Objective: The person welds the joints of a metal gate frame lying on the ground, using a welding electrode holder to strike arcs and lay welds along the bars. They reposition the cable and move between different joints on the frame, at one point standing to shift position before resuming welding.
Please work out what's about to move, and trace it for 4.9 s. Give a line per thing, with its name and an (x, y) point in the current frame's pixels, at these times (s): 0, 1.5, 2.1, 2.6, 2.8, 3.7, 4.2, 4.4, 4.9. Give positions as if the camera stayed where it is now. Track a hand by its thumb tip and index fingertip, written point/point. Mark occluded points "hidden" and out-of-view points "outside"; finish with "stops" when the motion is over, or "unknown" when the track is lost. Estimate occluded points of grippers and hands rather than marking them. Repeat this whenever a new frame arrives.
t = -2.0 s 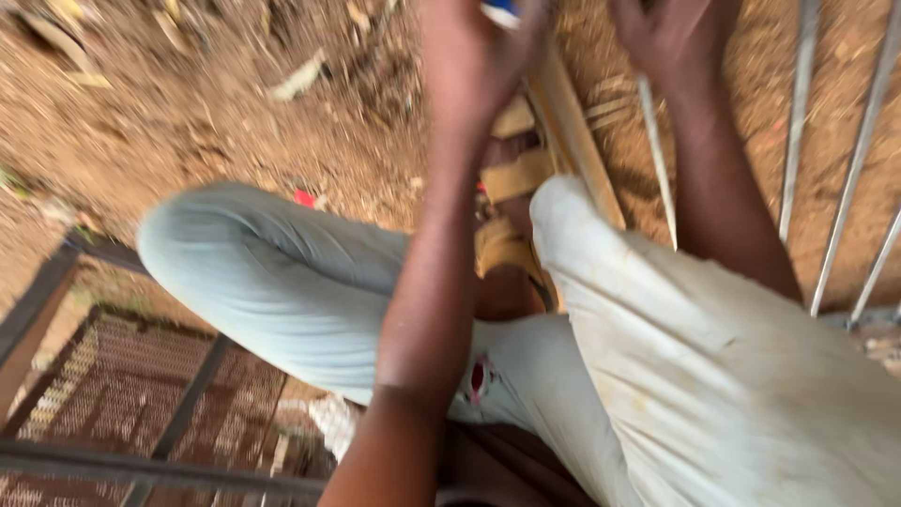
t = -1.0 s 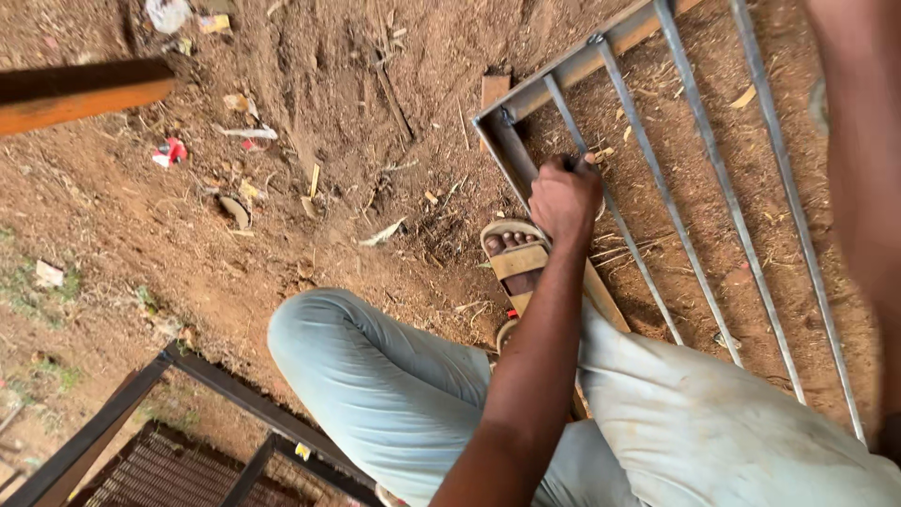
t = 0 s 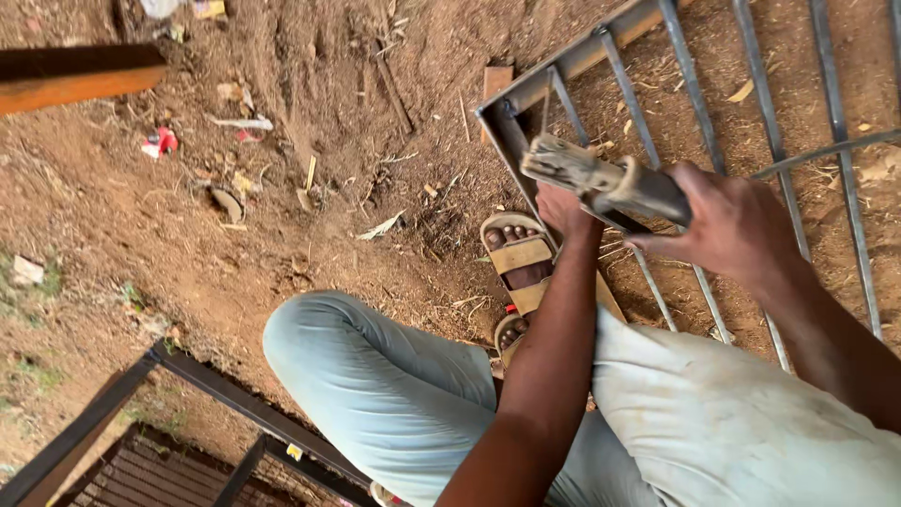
welding electrode holder with cable: (608, 183) (593, 170) (592, 174) (590, 178) (588, 177) (578, 183) (581, 188) (577, 189) (636, 144)
blue tape measure: hidden hidden (607, 232) (591, 268) (578, 272) (583, 274) (582, 274) (582, 274) (623, 256)
left hand: (597, 150)/(562, 167) (579, 167)/(572, 171) (590, 180)/(600, 188) (603, 233)/(606, 221) (603, 238)/(608, 241) (603, 240)/(615, 237) (602, 241)/(606, 234) (602, 241)/(603, 232) (649, 215)/(658, 212)
right hand: (641, 244)/(683, 192) (629, 230)/(662, 168) (624, 232)/(662, 180) (613, 234)/(653, 181) (606, 233)/(649, 186) (595, 235)/(638, 202) (593, 235)/(632, 202) (598, 230)/(633, 204) (646, 209)/(699, 179)

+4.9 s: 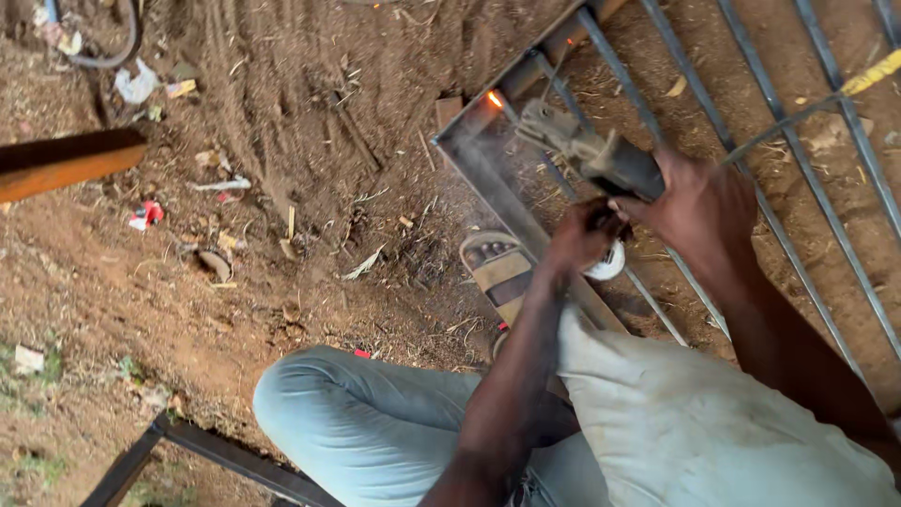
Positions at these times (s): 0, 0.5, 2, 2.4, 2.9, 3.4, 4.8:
welding electrode holder with cable: (594, 151) (600, 101) (611, 110) (614, 103) (617, 100) (628, 94) (663, 60)
blue tape measure: (605, 259) (608, 225) (606, 253) (381, 205) (336, 192) stops
left hand: (625, 217)/(633, 212) (628, 179)/(630, 179) (625, 204)/(634, 204) (354, 186)/(359, 184) (480, 201)/(481, 195) (587, 204)/(588, 197) (715, 159)/(699, 125)
right hand: (615, 209)/(659, 173) (622, 165)/(662, 132) (644, 165)/(682, 108) (646, 160)/(678, 94) (644, 155)/(681, 103) (638, 154)/(670, 94) (679, 116)/(727, 66)

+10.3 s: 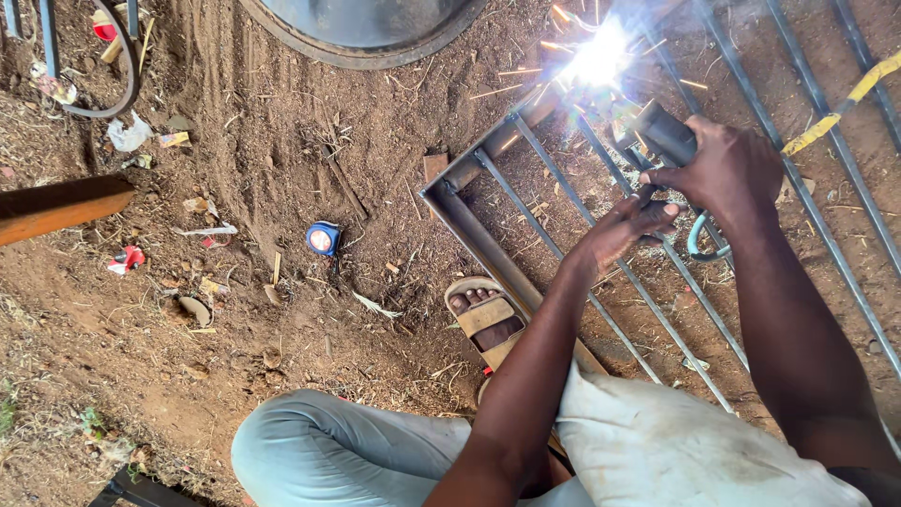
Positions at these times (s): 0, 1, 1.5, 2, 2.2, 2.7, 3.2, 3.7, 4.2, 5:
welding electrode holder with cable: (642, 118) (663, 111) (669, 89) (679, 86) (681, 85) (685, 85) (761, 104) (683, 89) (665, 90) (660, 86)
left hand: (678, 207)/(662, 184) (633, 258)/(637, 195) (634, 257)/(637, 196) (629, 251)/(631, 195) (630, 256)/(631, 197) (636, 252)/(633, 196) (631, 251)/(636, 194) (615, 257)/(631, 196) (604, 258)/(625, 204) (613, 247)/(627, 220)
right hand: (646, 183)/(693, 119) (680, 164)/(723, 127) (680, 144)/(733, 106) (679, 147)/(728, 99) (675, 149)/(726, 113) (669, 152)/(726, 113) (754, 90)/(742, 97) (687, 53)/(673, 69) (666, 45)/(657, 59) (660, 30)/(647, 52)

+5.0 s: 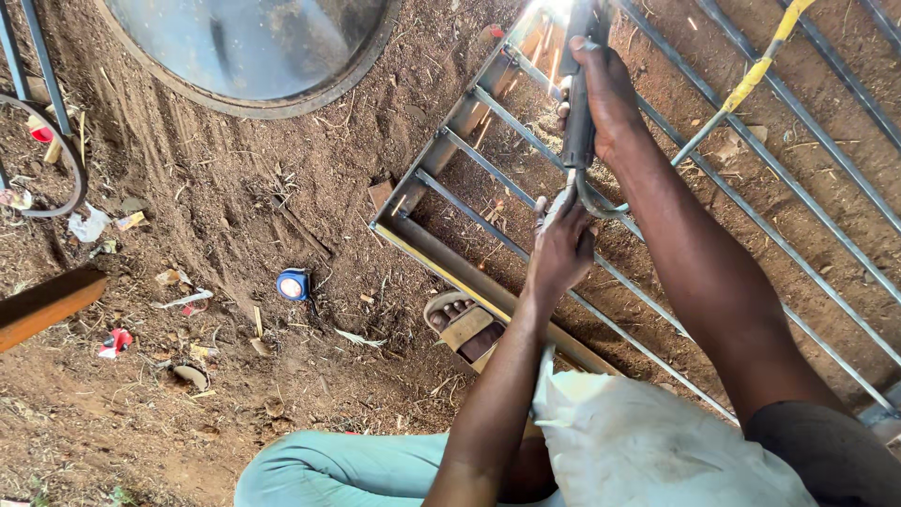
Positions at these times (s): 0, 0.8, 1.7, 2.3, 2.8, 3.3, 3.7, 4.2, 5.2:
welding electrode holder with cable: (583, 70) (587, 72) (588, 31) (684, 31) (738, 95) (794, 162) outside outside outside
left hand: (584, 232)/(592, 202) (444, 281)/(428, 282) (455, 277)/(455, 292) (452, 285)/(448, 287) (463, 284)/(462, 291) (456, 324)/(451, 317) outside outside (717, 445)/(714, 440)
right hand: (565, 19)/(565, 39) (585, 40)/(591, 44) outside outside unknown

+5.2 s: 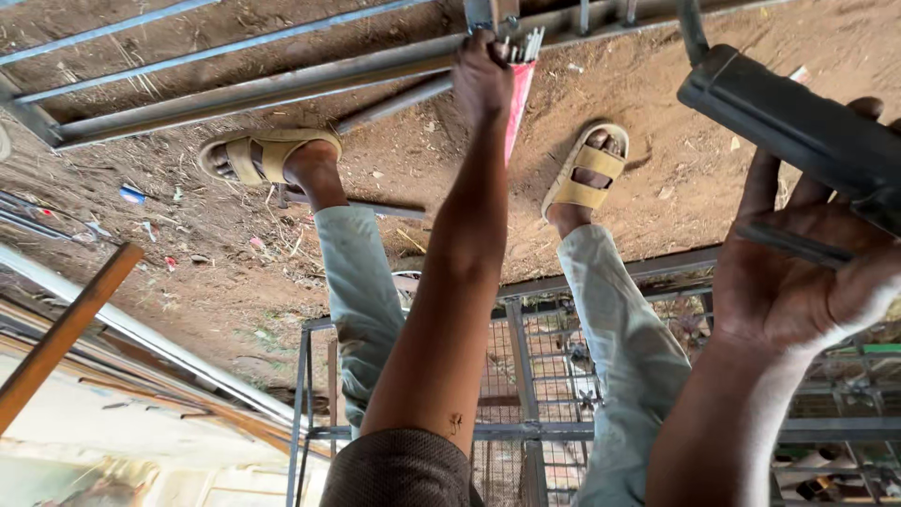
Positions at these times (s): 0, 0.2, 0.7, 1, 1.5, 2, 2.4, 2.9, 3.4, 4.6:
welding electrode holder with cable: (809, 130) (807, 135) (759, 135) (812, 175) (405, 345) outside outside outside hidden outside
long grey welding rod: hidden hidden hidden hidden (34, 345) (142, 381) outside outside outside outside
left hand: (489, 25)/(487, 20) (494, 31)/(493, 29) (498, 11)/(497, 8) outside outside (100, 407)/(101, 383) (91, 439)/(56, 419) outside outside outside
right hand: outside/(889, 177) (899, 267)/(888, 182) (843, 242)/(835, 170) outside (385, 464)/(367, 261) outside outside outside unknown

